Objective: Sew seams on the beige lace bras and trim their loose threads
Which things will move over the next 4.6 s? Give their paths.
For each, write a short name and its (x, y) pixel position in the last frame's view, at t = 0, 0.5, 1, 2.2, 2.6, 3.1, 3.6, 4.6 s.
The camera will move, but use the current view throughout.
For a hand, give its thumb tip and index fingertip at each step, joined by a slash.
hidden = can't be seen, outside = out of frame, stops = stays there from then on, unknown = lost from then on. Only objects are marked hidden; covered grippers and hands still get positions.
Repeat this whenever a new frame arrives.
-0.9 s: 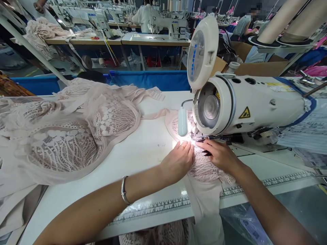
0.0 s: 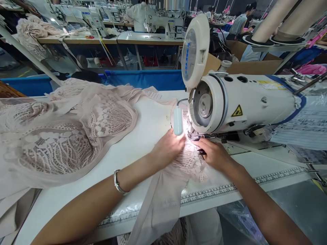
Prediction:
beige lace bra: (186, 154) (182, 158) (182, 156) (179, 152) (177, 150) (173, 146) (170, 142) (166, 135)
black thread snips: (202, 152) (203, 156) (206, 154) stops
left hand: (180, 143)/(185, 144) (185, 153)/(186, 157) (195, 168)/(201, 154) (186, 148)/(188, 149) (185, 148)/(187, 150) (186, 152)/(187, 150) (186, 154)/(186, 148) (180, 145)/(188, 145)
right hand: (204, 149)/(191, 143) (203, 149)/(196, 153) (204, 148)/(194, 150) (211, 151)/(193, 148) (210, 151)/(193, 148) (207, 150)/(192, 150) (206, 149)/(194, 151) (209, 151)/(194, 149)

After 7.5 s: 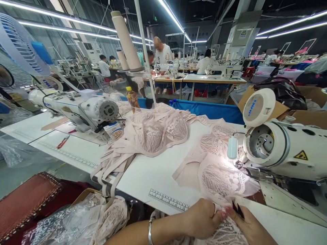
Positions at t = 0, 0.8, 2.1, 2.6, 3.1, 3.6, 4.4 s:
beige lace bra: (224, 204) (213, 200) (264, 218) (255, 218) (258, 219) stops
black thread snips: (238, 210) (223, 219) (283, 207) (250, 184) (244, 187) (242, 188) (241, 185)
left hand: (228, 210)/(211, 221) (208, 173)/(205, 185) (248, 226)/(256, 211) (240, 193)/(238, 178) (244, 196)/(238, 183) (241, 195)/(241, 182) (241, 192)/(237, 174)
right hand: (226, 200)/(223, 207) (210, 208)/(216, 228) (274, 210)/(289, 224) (245, 180)/(248, 186) (247, 183)/(242, 181) (245, 185)/(237, 175) (246, 186)/(238, 175)

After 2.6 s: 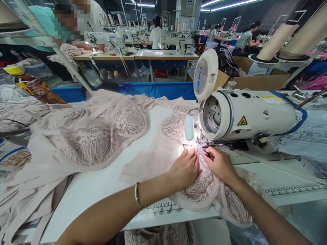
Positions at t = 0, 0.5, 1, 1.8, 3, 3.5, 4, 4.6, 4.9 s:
beige lace bra: (215, 182) (217, 183) (216, 183) (218, 183) (205, 176) (204, 171) (203, 167) (201, 163) (202, 162)
black thread snips: (208, 155) (204, 159) (203, 161) (203, 158) (218, 176) (213, 165) (211, 161) (211, 159) (213, 158)
left hand: (202, 166)/(199, 153) (205, 168)/(200, 157) (203, 168)/(202, 156) (202, 166)/(198, 149) (200, 171)/(197, 166) (203, 171)/(199, 167) (205, 181)/(200, 159) (204, 174)/(198, 157) (204, 174)/(199, 155)
right hand: (204, 152)/(207, 157) (207, 155)/(203, 154) (205, 158)/(199, 150) (206, 157)/(199, 149) (212, 170)/(216, 174) (219, 165)/(201, 151) (215, 160)/(200, 150) (215, 158)/(199, 150) (218, 156)/(199, 151)

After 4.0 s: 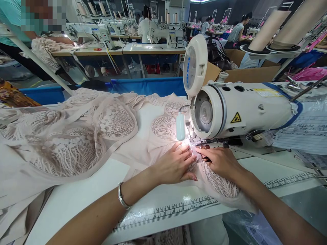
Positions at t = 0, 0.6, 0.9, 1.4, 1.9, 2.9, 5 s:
beige lace bra: (165, 122) (165, 122) (165, 122) (165, 122) (165, 122) (160, 115) hidden
beige lace bra: (197, 167) (195, 163) (196, 161) (199, 161) (197, 161) (196, 155) (196, 159)
black thread snips: (206, 159) (206, 157) (208, 156) (216, 161) (214, 162) (223, 170) hidden
left hand: (200, 182)/(194, 159) (198, 175)/(192, 156) (199, 175)/(193, 155) (201, 179)/(193, 156) (200, 176)/(194, 156) (159, 110)/(154, 113) outside
right hand: (209, 158)/(194, 148) (209, 156)/(193, 148) (212, 153)/(194, 150) (212, 159)/(205, 153) (217, 158)/(199, 154) (219, 165)/(212, 163) outside

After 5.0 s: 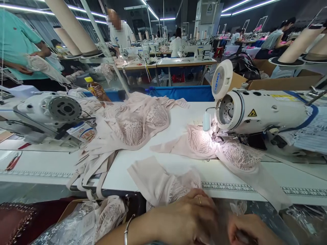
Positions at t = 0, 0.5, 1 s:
beige lace bra: (173, 191) (164, 203) (205, 231)
left hand: outside outside/(195, 244) (191, 201)/(186, 211)

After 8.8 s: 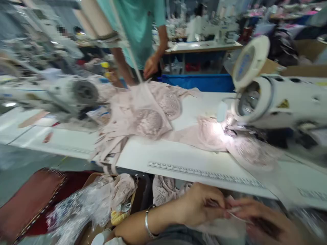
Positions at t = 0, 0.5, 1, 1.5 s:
beige lace bra: (225, 216) (236, 216) stops
black thread snips: hidden (270, 217) (268, 218) (276, 210)
left hand: (240, 222)/(222, 221) (234, 210)/(225, 216) (230, 208)/(225, 208) (244, 205)/(238, 213)
right hand: (239, 225)/(235, 223) (248, 206)/(252, 220) (249, 203)/(256, 211) (261, 199)/(248, 208)

